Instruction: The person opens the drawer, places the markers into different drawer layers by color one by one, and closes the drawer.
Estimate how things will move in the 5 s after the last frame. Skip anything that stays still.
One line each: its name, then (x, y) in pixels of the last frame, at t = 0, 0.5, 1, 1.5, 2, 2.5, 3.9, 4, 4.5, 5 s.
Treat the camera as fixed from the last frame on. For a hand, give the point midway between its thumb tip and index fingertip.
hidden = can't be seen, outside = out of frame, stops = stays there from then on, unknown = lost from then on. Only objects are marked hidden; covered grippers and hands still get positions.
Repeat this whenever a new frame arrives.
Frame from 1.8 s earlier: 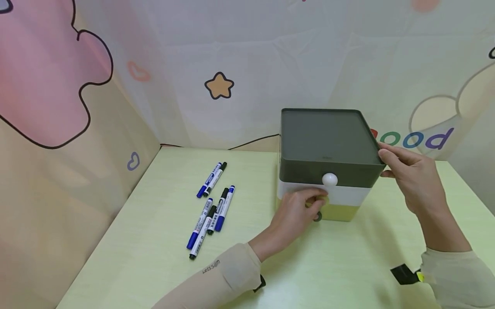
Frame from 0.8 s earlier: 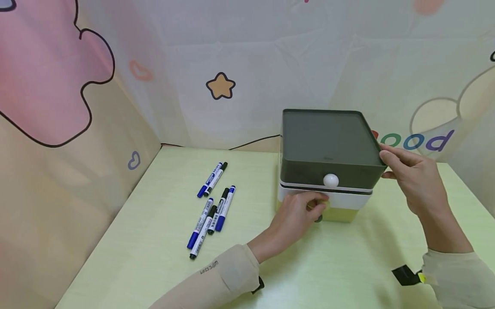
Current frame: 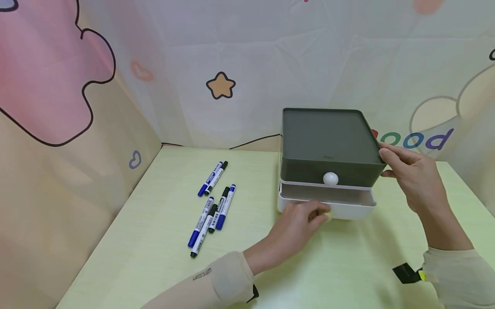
white drawer with yellow knob: (328, 201) (329, 206) (329, 212) (330, 217) (332, 222) (332, 227) stops
left hand: (327, 211) (328, 223) (329, 234) (332, 246) (334, 255) (335, 264) (317, 257) (310, 251) (273, 222) (237, 198)

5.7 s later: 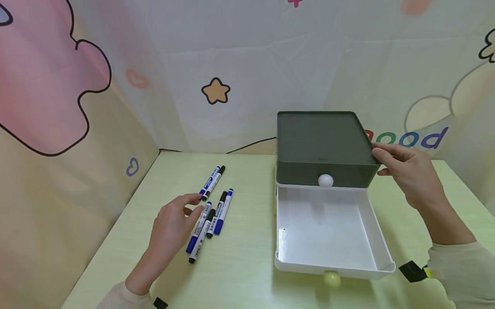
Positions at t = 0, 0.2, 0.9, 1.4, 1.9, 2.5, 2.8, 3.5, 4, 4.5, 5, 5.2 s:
blue-capped marker: (199, 227) (199, 227) (199, 227) (200, 227) (197, 225) (195, 223) (195, 222) (186, 205) (231, 190) (272, 188) (309, 198) (320, 202)
left hand: (209, 200) (209, 201) (207, 212) (206, 216) (203, 216) (202, 213) (202, 212) (194, 197) (234, 185) (273, 187) (306, 198) (314, 203)

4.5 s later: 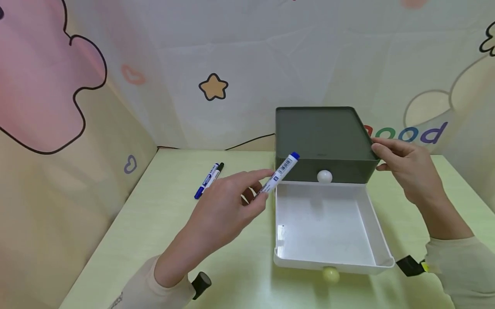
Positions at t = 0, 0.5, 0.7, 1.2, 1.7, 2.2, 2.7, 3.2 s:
blue-capped marker: (271, 185) (308, 194) (319, 199) (331, 217) (331, 228) (329, 236) (326, 241) (320, 253)
left hand: (272, 184) (304, 194) (313, 200) (321, 215) (321, 223) (318, 230) (317, 235) (314, 231)

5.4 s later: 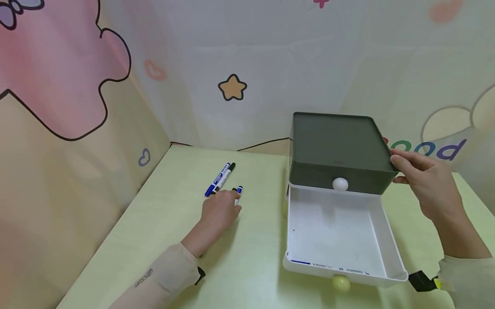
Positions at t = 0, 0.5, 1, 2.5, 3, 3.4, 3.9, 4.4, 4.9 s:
blue-capped marker: hidden (234, 204) (233, 205) (240, 206) (241, 203) (242, 197) (239, 188) (238, 184) (238, 180)

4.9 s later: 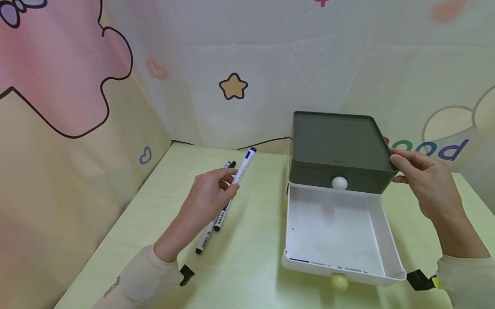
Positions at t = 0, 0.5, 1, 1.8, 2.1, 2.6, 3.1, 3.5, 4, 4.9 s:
blue-capped marker: (238, 179) (249, 177) (281, 184) (330, 204) (340, 216) (344, 228) (343, 237) (342, 244) (333, 263) (333, 263)
left hand: (242, 179) (252, 179) (280, 188) (320, 208) (326, 215) (328, 224) (327, 230) (328, 233) (322, 222) (287, 189)

